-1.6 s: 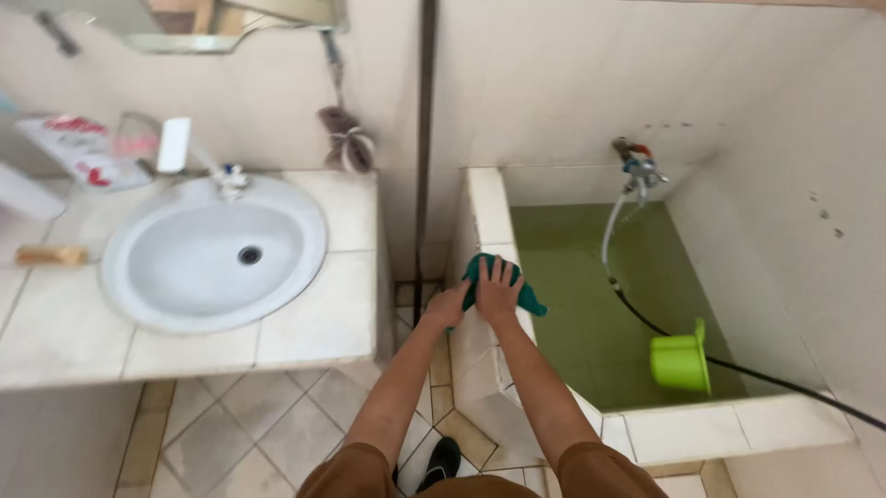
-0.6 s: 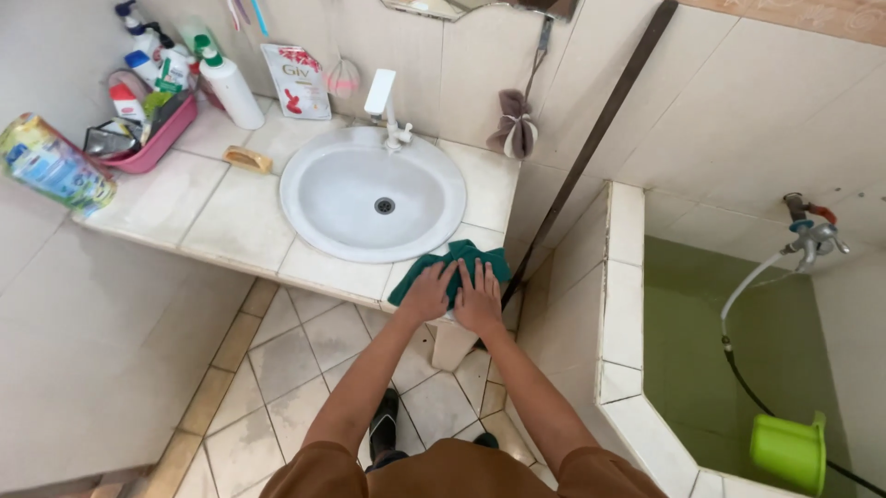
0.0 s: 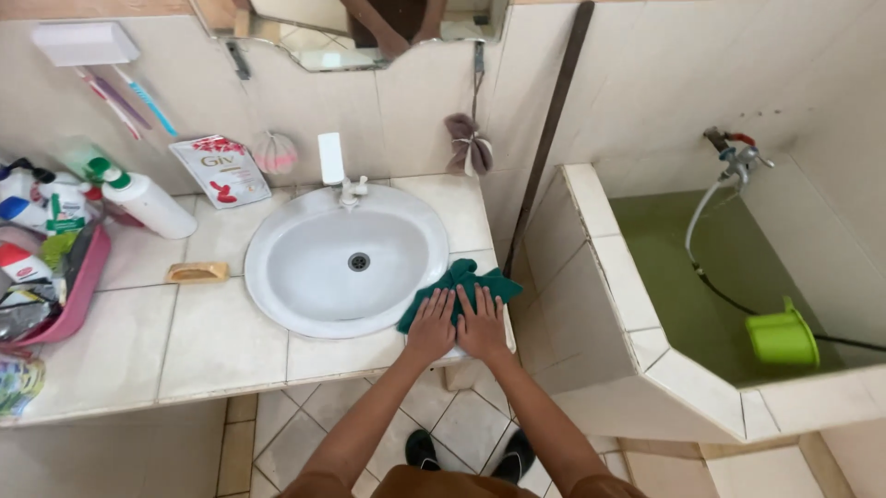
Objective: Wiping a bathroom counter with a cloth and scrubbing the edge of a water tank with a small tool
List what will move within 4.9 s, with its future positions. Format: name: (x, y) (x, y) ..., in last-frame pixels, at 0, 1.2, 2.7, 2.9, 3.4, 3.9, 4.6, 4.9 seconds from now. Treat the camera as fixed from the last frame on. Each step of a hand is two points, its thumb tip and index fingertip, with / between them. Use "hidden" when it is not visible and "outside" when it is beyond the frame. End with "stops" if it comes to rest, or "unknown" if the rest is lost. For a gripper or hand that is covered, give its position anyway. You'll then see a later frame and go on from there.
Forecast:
dark green cloth: (460, 290) (461, 270) (341, 339) (326, 356) (260, 363) (220, 356) (163, 348) (173, 347)
left hand: (452, 323)/(455, 291) (453, 295)/(458, 265) (342, 365)/(324, 336) (324, 389)/(309, 360) (249, 398)/(235, 371) (205, 401)/(191, 375) (162, 380)/(136, 362) (190, 386)/(159, 370)
right hand: (458, 317)/(457, 286) (462, 289)/(465, 254) (347, 356)/(322, 330) (334, 388)/(305, 366) (263, 394)/(239, 369) (217, 390)/(190, 372) (173, 363)/(145, 349) (184, 370)/(153, 361)

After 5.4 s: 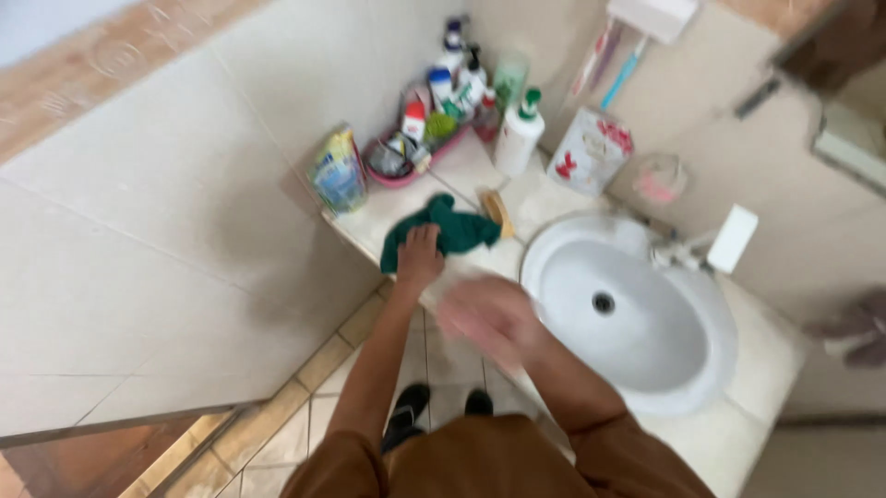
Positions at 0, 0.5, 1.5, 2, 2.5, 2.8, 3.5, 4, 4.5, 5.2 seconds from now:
dark green cloth: (438, 230) (442, 219) (422, 201) stops
small wooden scrub brush: (497, 213) (497, 213) (526, 206) (522, 216) (513, 214) (510, 228) (513, 246) (512, 301) (688, 465) (541, 323)
left hand: (438, 254)/(439, 232) (425, 247)/(436, 220) (519, 204)/(538, 192) (542, 187)/(539, 196) (512, 215)/(524, 197) (504, 226)/(521, 212) (504, 246)/(521, 232) (504, 304)/(518, 289) (679, 465)/(679, 451) (528, 319)/(534, 306)
right hand: (457, 315)/(448, 297) (321, 396)/(291, 391) (520, 229)/(541, 196) (513, 238)/(530, 219) (512, 224)/(521, 222) (506, 237)/(518, 236) (507, 259)/(517, 260) (507, 319)/(518, 314) (692, 490)/(702, 476) (546, 335)/(552, 325)

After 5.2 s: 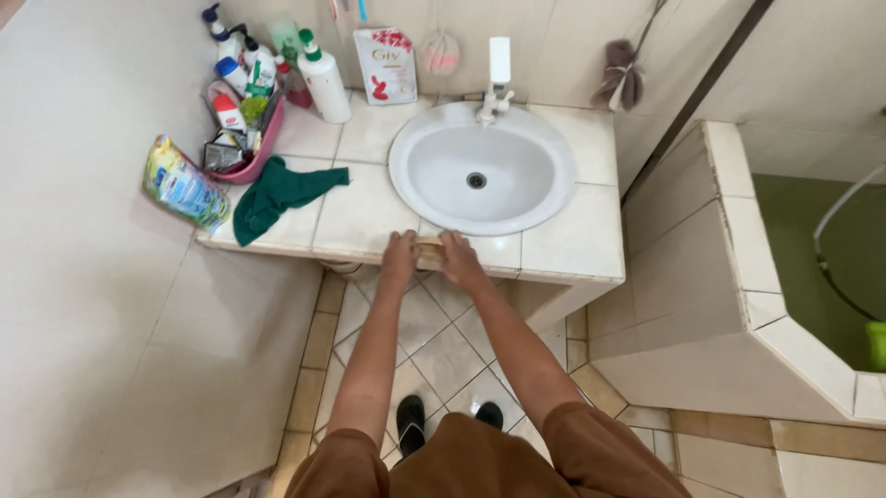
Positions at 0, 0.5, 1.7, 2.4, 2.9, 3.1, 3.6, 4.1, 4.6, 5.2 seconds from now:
small wooden scrub brush: (429, 245) (506, 248) (508, 248) (369, 248) (533, 257) (567, 256) (575, 251) (567, 237) (566, 219) (573, 235)
left hand: (417, 248)/(416, 235) (493, 249)/(493, 238) (498, 252)/(496, 242) (359, 252)/(356, 243) (519, 256)/(521, 243) (547, 241)/(566, 236) (560, 237)/(570, 230) (555, 222)/(567, 217) (562, 201)/(573, 202) (567, 213)/(576, 221)
right hand: (438, 251)/(439, 240) (508, 253)/(513, 241) (511, 255)/(517, 239) (375, 253)/(378, 238) (538, 265)/(547, 252) (564, 265)/(578, 265) (569, 259)/(577, 254) (557, 244)/(568, 250) (557, 222)/(566, 228) (563, 238)/(573, 246)

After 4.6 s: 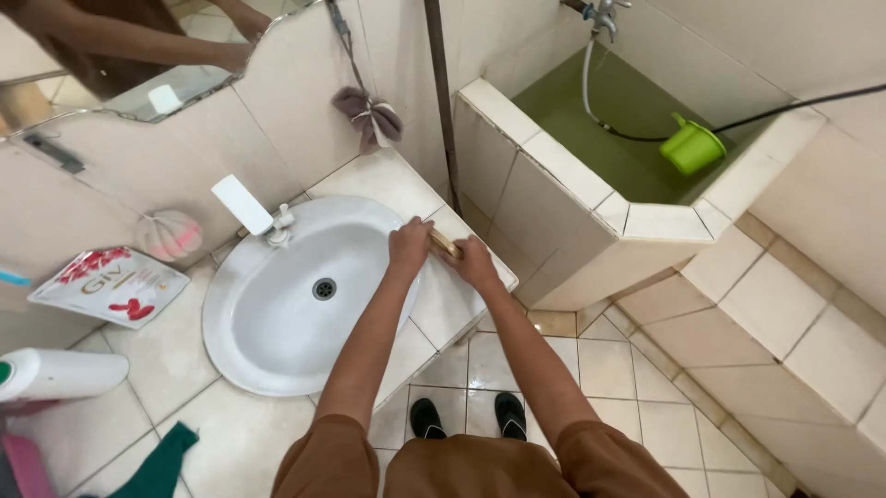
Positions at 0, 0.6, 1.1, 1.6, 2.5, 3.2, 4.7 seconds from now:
small wooden scrub brush: (443, 245) (460, 254) (458, 243) (468, 252) (622, 208) (628, 198) (591, 187)
left hand: (426, 232)/(434, 225) (439, 240)/(451, 239) (444, 235)/(451, 229) (454, 243)/(458, 235) (616, 206)/(612, 198) (621, 198)/(617, 189) (575, 181)/(585, 175)
right hand: (440, 255)/(449, 252) (456, 265)/(467, 262) (454, 258)/(467, 255) (466, 264)/(479, 260) (628, 214)/(630, 203) (633, 205)/(633, 195) (590, 197)/(595, 195)

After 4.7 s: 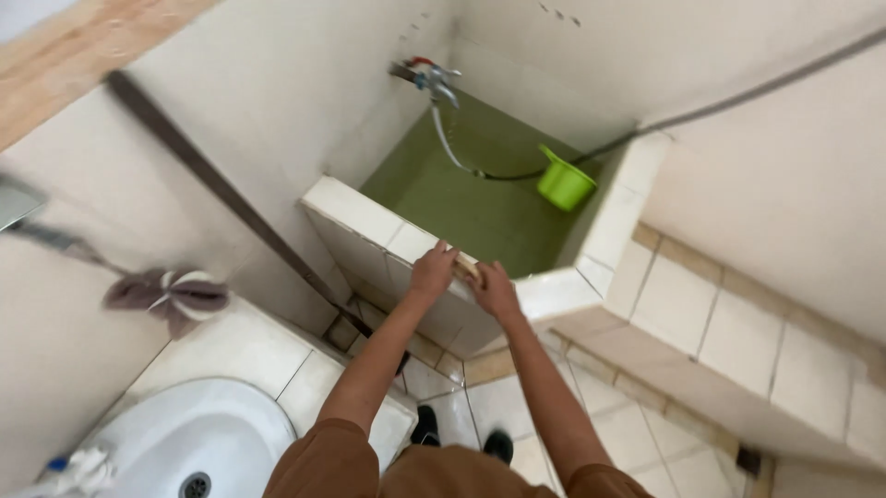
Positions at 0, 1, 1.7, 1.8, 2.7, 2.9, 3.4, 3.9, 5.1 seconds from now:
small wooden scrub brush: (465, 266) (437, 249) (443, 254) (425, 249) (547, 269) (565, 268) (580, 253) (580, 250) (603, 188)
left hand: (448, 263)/(457, 254) (421, 244)/(428, 235) (426, 252)/(434, 237) (404, 248)/(410, 233) (537, 276)/(529, 265) (554, 273)/(546, 264) (580, 262)/(566, 258) (579, 259)/(563, 256) (604, 197)/(588, 197)
right hand: (466, 278)/(472, 272) (436, 260)/(441, 249) (444, 266)/(446, 256) (425, 259)/(427, 250) (550, 273)/(556, 261) (568, 275)/(572, 259) (584, 259)/(582, 240) (584, 254)/(584, 236) (609, 190)/(607, 175)

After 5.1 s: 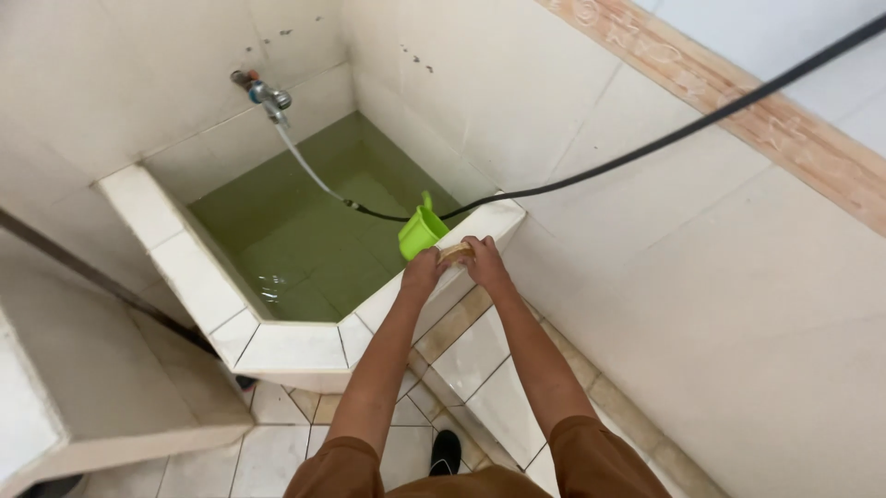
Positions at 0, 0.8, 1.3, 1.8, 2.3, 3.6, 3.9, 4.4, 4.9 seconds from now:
small wooden scrub brush: (454, 253) (439, 275) (382, 310) (439, 276) (397, 302) (397, 306) (403, 305) (469, 272) (396, 335)
left hand: (451, 262)/(439, 258) (437, 288)/(423, 286) (379, 324)/(366, 322) (433, 287)/(422, 284) (394, 317)/(381, 314) (392, 324)/(380, 323) (399, 321)/(386, 317) (463, 286)/(450, 283) (388, 349)/(377, 344)
right hand: (459, 256)/(461, 240) (441, 284)/(442, 263) (388, 316)/(389, 293) (441, 281)/(444, 262) (401, 308)/(404, 287) (399, 312)/(396, 292) (407, 314)/(406, 293) (467, 279)/(471, 261) (401, 349)/(406, 328)

